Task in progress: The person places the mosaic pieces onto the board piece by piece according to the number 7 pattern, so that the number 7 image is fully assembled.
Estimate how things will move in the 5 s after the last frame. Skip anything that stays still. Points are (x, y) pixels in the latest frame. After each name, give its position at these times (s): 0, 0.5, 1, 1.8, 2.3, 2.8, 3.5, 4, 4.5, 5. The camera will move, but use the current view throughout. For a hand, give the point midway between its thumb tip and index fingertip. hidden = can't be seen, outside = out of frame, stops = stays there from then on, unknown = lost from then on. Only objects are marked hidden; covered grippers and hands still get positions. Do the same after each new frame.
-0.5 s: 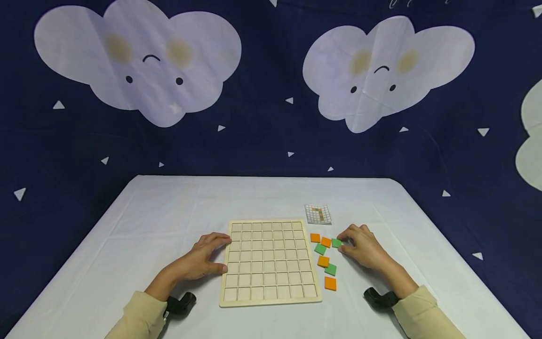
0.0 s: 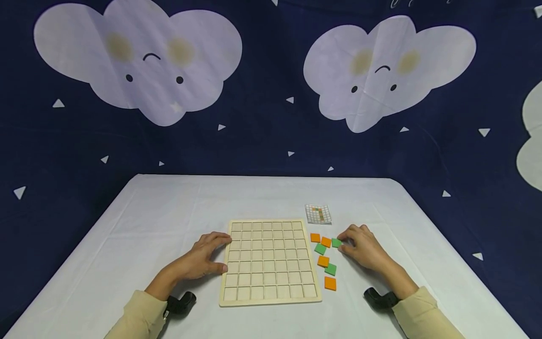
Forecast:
green square mosaic tile: (337, 243) (337, 241) (331, 237) (313, 235) (297, 235) (283, 235) (269, 233) (264, 232) (261, 231) (259, 232)
right hand: (340, 245) (341, 243) (335, 240) (316, 237) (300, 237) (287, 237) (272, 235) (266, 233) (263, 232) (261, 233)

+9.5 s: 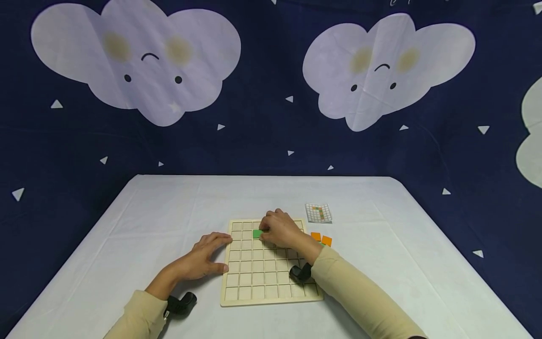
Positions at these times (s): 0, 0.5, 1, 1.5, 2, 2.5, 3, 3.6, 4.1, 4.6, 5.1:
green square mosaic tile: (258, 234) (265, 227) (290, 226) (325, 232) (339, 244) (342, 247) hidden hidden hidden hidden (341, 247)
orange square mosaic tile: (327, 241) (327, 241) (327, 241) (327, 241) (327, 241) (327, 241) (327, 241) (327, 240) (319, 236) (301, 232) (278, 231)
right hand: (260, 235) (268, 229) (295, 228) (330, 235) (345, 246) (345, 247) (333, 243) (332, 243) (325, 238) (305, 234) (283, 233)

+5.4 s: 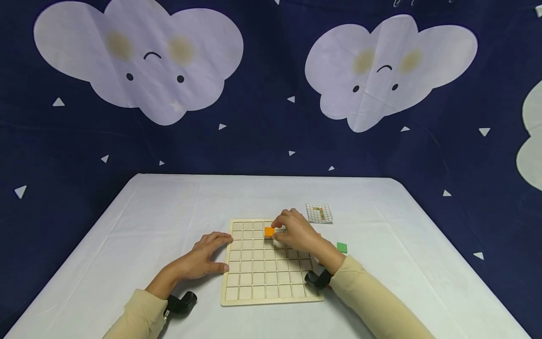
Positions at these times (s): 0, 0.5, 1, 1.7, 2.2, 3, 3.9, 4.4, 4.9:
orange square mosaic tile: (269, 232) (262, 231) (259, 231) stops
right hand: (273, 233) (264, 232) (261, 233) (261, 235) (266, 231) (304, 228) (339, 240) (345, 246) (347, 249)

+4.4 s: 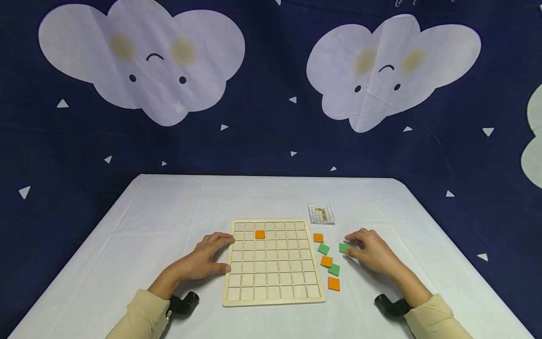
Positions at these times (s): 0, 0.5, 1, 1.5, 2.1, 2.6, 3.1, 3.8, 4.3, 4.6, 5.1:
green square mosaic tile: (344, 248) (344, 248) (344, 248) (344, 248) (332, 241) (314, 237) (296, 232) (281, 231) (274, 230) stops
right hand: (347, 246) (349, 250) (349, 250) (349, 250) (338, 244) (319, 238) (300, 235) (285, 233) (278, 232) stops

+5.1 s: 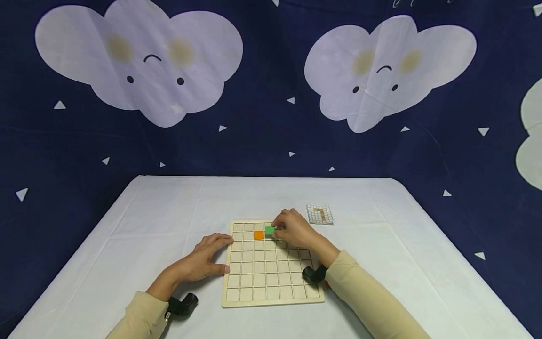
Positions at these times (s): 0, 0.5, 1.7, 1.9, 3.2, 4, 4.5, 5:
right hand: (273, 232) (273, 235) (272, 234) (274, 231) (312, 239) (325, 253) (328, 259) (329, 263)

